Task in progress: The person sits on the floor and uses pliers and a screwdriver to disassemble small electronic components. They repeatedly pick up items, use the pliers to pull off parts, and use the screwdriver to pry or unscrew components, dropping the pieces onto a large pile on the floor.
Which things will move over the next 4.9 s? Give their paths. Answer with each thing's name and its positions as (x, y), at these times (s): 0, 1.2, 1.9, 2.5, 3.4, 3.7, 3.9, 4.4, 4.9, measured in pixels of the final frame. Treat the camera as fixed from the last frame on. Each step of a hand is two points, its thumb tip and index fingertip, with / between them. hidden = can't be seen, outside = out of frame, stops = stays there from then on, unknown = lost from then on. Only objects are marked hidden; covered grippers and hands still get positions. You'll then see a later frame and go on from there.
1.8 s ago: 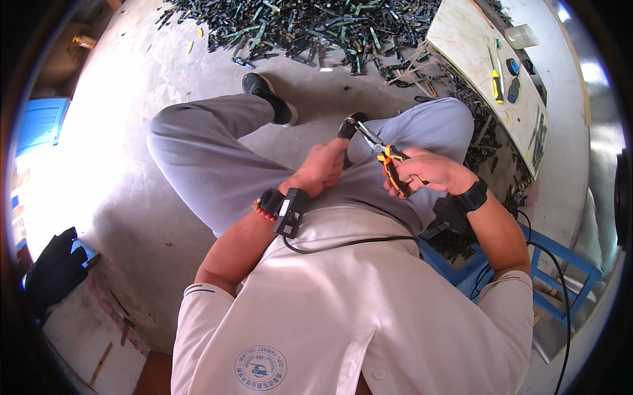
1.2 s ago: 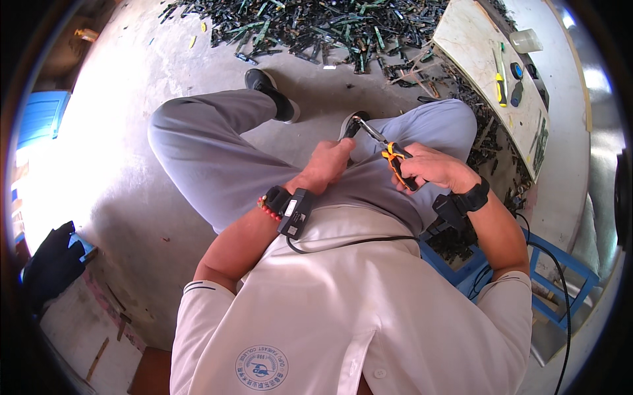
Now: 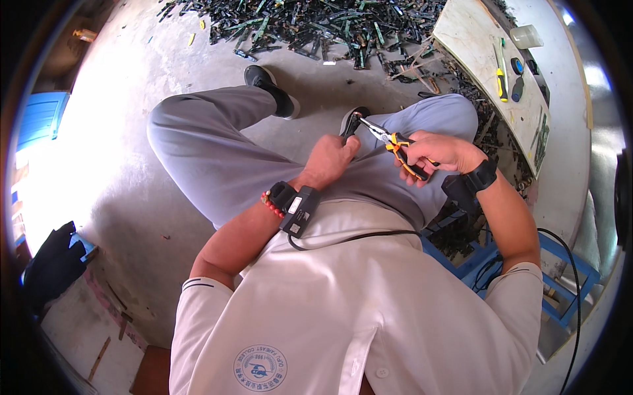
orange and black needle-nose pliers: (395, 144) (397, 132) (403, 146) (391, 100) (388, 96) (386, 95) (381, 98) (374, 115) (381, 130)
small black electronic component: (351, 126) (352, 116) (354, 126) (354, 126) (355, 128) (356, 130) (353, 135) (348, 145) (351, 147)
left hand: (354, 138)/(340, 155) (351, 124)/(332, 146) (354, 130)/(337, 152) (353, 130)/(337, 152) (343, 118)/(345, 153) (345, 120)/(349, 155) (348, 124)/(351, 154) (350, 128)/(346, 156) (346, 121)/(354, 148)
right hand: (409, 161)/(403, 166) (407, 151)/(397, 145) (418, 162)/(396, 168) (379, 117)/(376, 109) (375, 110)/(370, 101) (372, 111)/(368, 101) (364, 118)/(362, 104) (355, 137)/(355, 114) (358, 146)/(363, 121)

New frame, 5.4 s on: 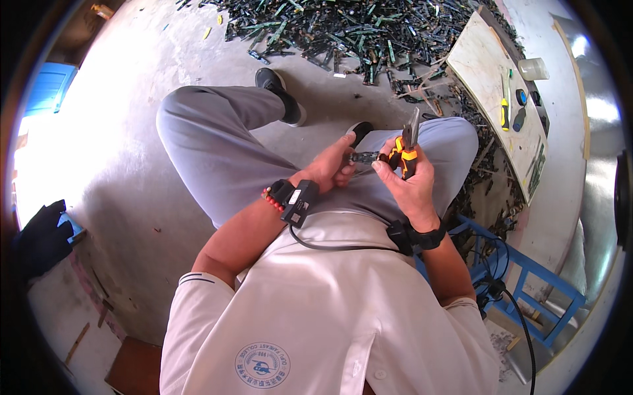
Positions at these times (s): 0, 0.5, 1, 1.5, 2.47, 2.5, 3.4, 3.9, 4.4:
orange and black needle-nose pliers: (407, 151) (392, 149) (376, 154) (371, 148) (368, 149) (368, 149) (502, 86) (487, 81) (487, 81)
yellow and black screwdriver: (504, 104) (504, 104) (504, 104) (504, 104) (504, 104) (504, 104) (504, 104) (504, 102) (521, 102)
small black electronic component: (366, 157) (360, 172) (355, 174) (349, 168) (344, 162) (345, 162) (335, 165) stops
left hand: (352, 131)/(348, 162) (356, 135)/(347, 160) (351, 130)/(347, 156) (345, 126)/(352, 157) (333, 116)/(361, 149) (333, 116)/(361, 149) (333, 120)/(337, 158) stops
right hand: (376, 165)/(387, 145) (378, 167)/(377, 157) (361, 180)/(363, 164) (356, 171)/(357, 160) (350, 170)/(352, 154) (350, 170)/(353, 154) (486, 90)/(494, 99) (495, 97)/(505, 104) (515, 114)/(523, 119)

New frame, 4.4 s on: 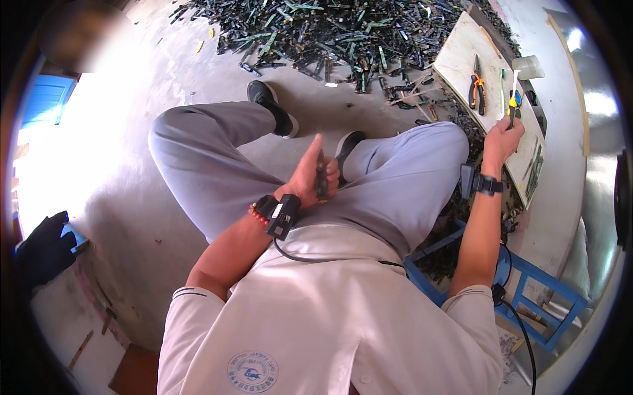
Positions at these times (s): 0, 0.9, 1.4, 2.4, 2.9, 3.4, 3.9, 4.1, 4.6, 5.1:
yellow and black screwdriver: (512, 104) (358, 131) (372, 126) (372, 188) (360, 188) (360, 188) (356, 189) (360, 180) (363, 187) (356, 184)
small black electronic component: (321, 179) (330, 178) (337, 168) (333, 166) stops
left hand: (319, 133)/(322, 171) (326, 135)/(335, 173) (338, 141)/(344, 176) (333, 143)/(336, 173) stops
right hand: (508, 116)/(517, 120) (340, 151)/(351, 152) (352, 140)/(361, 141) (384, 194)/(389, 184) (374, 199)/(374, 190) (375, 196)/(375, 188) (374, 198)/(370, 192) (377, 183)/(378, 175) (380, 192)/(380, 184) (372, 188)/(373, 184)

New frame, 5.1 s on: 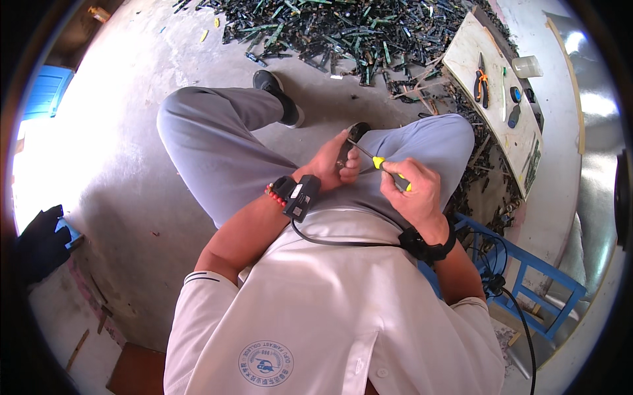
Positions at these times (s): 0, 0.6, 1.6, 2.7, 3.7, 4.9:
yellow and black screwdriver: (380, 163) (393, 164) (380, 174) stops
right hand: (388, 172)/(390, 167) (402, 169)/(406, 162) (385, 178)/(381, 173) (376, 174)/(373, 161) (381, 173)/(371, 168) (381, 172)/(371, 170)

